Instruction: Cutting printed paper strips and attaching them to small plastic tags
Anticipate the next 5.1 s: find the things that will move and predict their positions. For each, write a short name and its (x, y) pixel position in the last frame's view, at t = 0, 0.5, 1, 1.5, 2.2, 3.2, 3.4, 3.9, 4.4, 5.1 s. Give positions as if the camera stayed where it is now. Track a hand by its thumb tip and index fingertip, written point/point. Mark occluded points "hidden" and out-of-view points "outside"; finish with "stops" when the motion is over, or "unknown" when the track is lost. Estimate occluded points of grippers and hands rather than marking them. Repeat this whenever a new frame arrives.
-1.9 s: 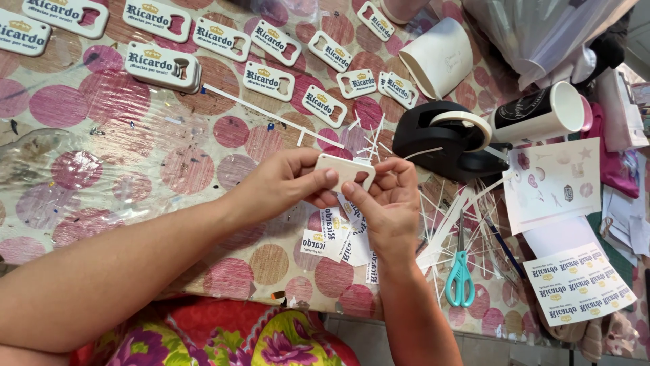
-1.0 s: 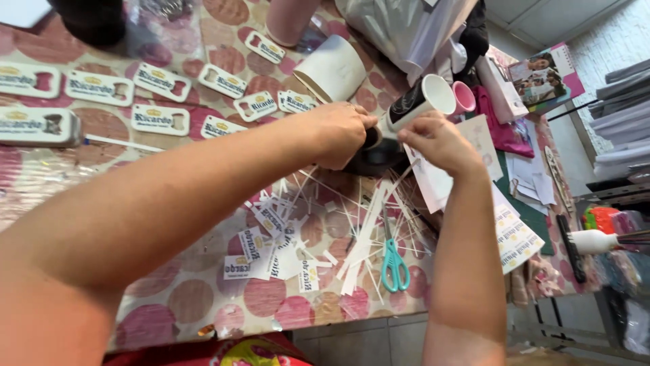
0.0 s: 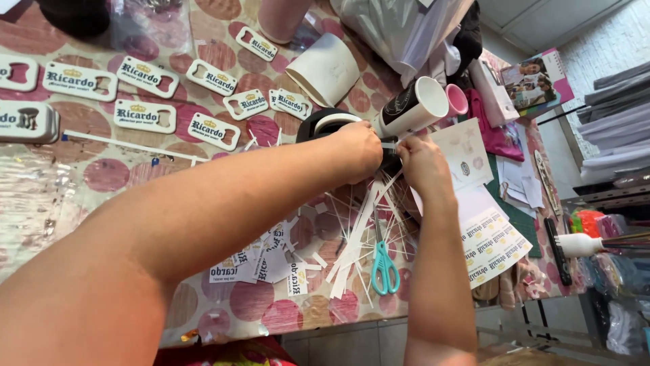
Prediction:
white plastic bottle-opener tag: hidden hidden (280, 190) (273, 194) (267, 197) (271, 226) (258, 218) (81, 100) outside outside
small piece of clear tape: (389, 145) (411, 149) (305, 204) (285, 196) (282, 207) hidden hidden hidden hidden hidden
left hand: (372, 161)/(364, 165) (372, 151)/(371, 151) (275, 191)/(276, 191) (266, 199)/(272, 194) (266, 199)/(270, 200) (278, 222)/(271, 226) (265, 219)/(260, 220) (126, 168)/(131, 175) outside outside
right hand: (398, 148)/(401, 151) (415, 158)/(419, 156) (314, 206)/(336, 198) (286, 201)/(307, 204) (284, 208)/(299, 208) (287, 223)/(284, 215) (276, 225)/(271, 209) (226, 222)/(224, 176) (259, 250)/(263, 207) (286, 270)/(288, 234)

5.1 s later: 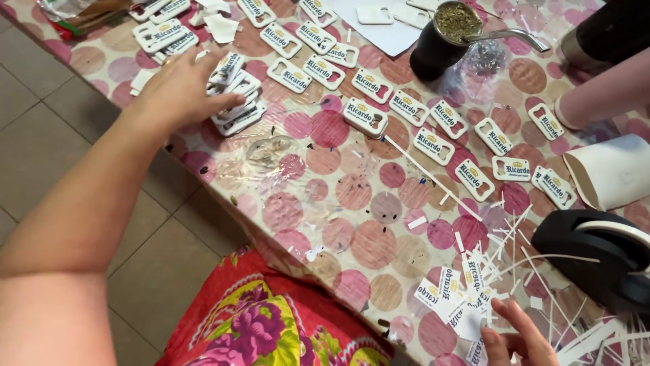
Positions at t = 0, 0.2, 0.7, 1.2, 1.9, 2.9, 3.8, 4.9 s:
white plastic bottle-opener tag: (226, 69) (233, 76) (246, 103) (298, 114) (467, 222) (476, 245) (469, 245) (469, 246)
printed paper label: hidden hidden hidden hidden (505, 262) (475, 245) (465, 243) (466, 244)
left hand: (244, 102)/(225, 50) (258, 102)/(238, 60) (253, 115)/(248, 91) (298, 122)/(298, 106) (457, 221)/(465, 198) (464, 249)/(484, 224) (459, 244)/(469, 226) (460, 241)/(471, 226)
right hand: (488, 331)/(511, 302) (485, 344)/(510, 315) (498, 341)/(519, 326) (446, 305)/(453, 276) (520, 277)/(524, 272) (503, 255)/(529, 240) (472, 256)/(502, 242) (468, 260)/(500, 242)

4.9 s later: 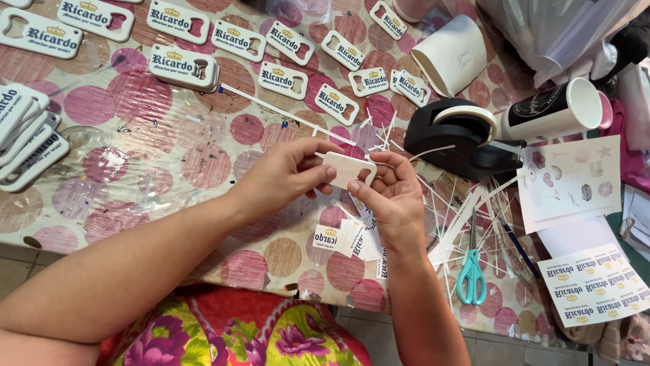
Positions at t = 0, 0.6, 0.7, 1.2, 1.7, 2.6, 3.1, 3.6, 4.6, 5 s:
white plastic bottle-opener tag: (348, 171) (351, 174) (351, 174) (353, 175) (353, 174) (350, 175) (360, 179) hidden hidden (497, 177)
printed paper label: (344, 171) (346, 174) (347, 174) (348, 174) (349, 174) (347, 176) (356, 180) hidden hidden hidden
small piece of clear tape: hidden hidden hidden hidden hidden hidden hidden hidden (503, 146) (570, 176)
left hand: (335, 172)/(343, 152) (323, 142)/(342, 160) (329, 160)/(342, 164) (331, 177)/(346, 161) (333, 176)/(347, 163) (336, 178)/(342, 165) (348, 181)/(350, 187) (450, 149)/(455, 144) (480, 160)/(472, 159) (492, 171)/(488, 169)
right hand: (350, 185)/(374, 156) (357, 177)/(371, 158) (357, 177)/(371, 158) (357, 177)/(371, 158) (357, 177)/(371, 158) (352, 178)/(366, 159) (366, 189)/(386, 156) (505, 138)/(504, 139) (522, 155)/(522, 157) (567, 189)/(582, 176)

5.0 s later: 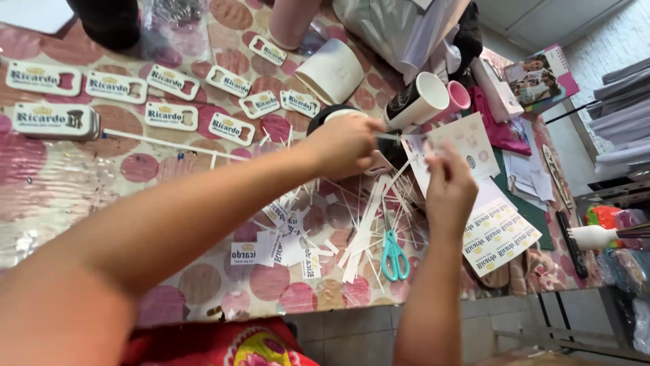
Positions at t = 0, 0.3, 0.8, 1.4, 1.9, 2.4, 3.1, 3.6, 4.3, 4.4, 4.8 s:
white plastic bottle-opener tag: (377, 163) (304, 177) (301, 180) (295, 177) (298, 178) (302, 181) (293, 187) (291, 192) outside outside outside
printed paper label: hidden (300, 178) (295, 184) (291, 180) hidden hidden (288, 188) (174, 127) outside outside outside
small piece of clear tape: (428, 148) (329, 190) (307, 184) (303, 181) (302, 177) (308, 179) hidden hidden hidden hidden hidden
left hand: (371, 158)/(369, 158) (297, 183)/(298, 183) (296, 187)/(300, 186) (291, 183)/(295, 179) (292, 186)/(298, 180) (295, 190)/(302, 187) (288, 188)/(285, 193) (292, 198)/(294, 199) outside/(4, 54) outside outside
right hand: (428, 159)/(436, 147) (337, 196)/(338, 192) (307, 189)/(318, 187) (311, 188)/(313, 181) (306, 184)/(306, 183) (306, 184)/(306, 189) (296, 205)/(291, 198) (295, 191)/(297, 184) (305, 188)/(303, 171) (295, 193)/(296, 174) (299, 191)/(301, 172)

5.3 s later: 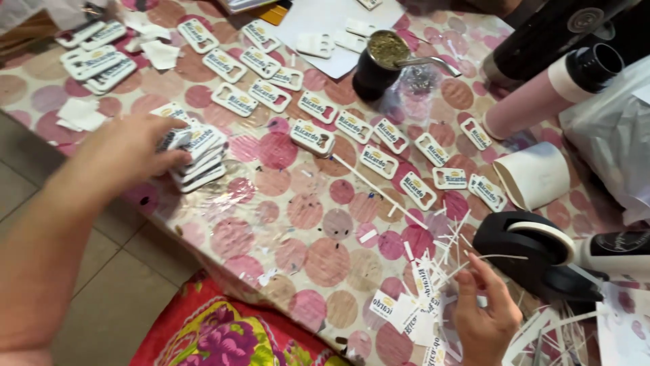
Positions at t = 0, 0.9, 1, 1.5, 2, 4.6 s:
white plastic bottle-opener tag: (181, 139) (352, 258) (371, 271) (435, 285) (410, 281) (435, 277)
left hand: (188, 163)/(186, 127) (244, 200)/(258, 177) (340, 256)/(359, 246) (419, 287)/(428, 279) (406, 295)/(431, 252) (413, 239)/(431, 219)
right hand: (463, 272)/(474, 257) (426, 308)/(439, 282) (411, 313)/(439, 278) (455, 318)/(455, 310) (421, 345)/(425, 319) unknown

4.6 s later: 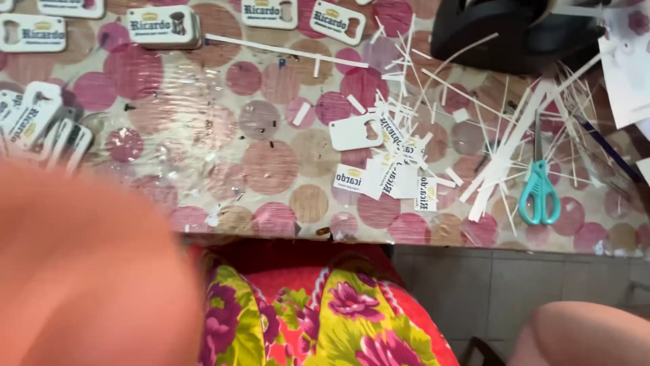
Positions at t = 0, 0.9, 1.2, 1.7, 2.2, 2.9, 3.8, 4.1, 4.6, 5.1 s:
white plastic bottle-opener tag: (356, 132) (391, 108) (407, 143) (411, 149) (411, 154) stops
printed paper label: (404, 182) (423, 165) (418, 154) (406, 152) (404, 155) (405, 156) stops
left hand: (309, 99)/(309, 56) (366, 128)/(369, 109) (385, 152)/(403, 125) (391, 161)/(410, 133) (390, 162)/(408, 136) (391, 161)/(410, 140) (390, 161)/(409, 139) (389, 160)/(408, 140) (389, 161)/(408, 141) (395, 177)/(418, 138)

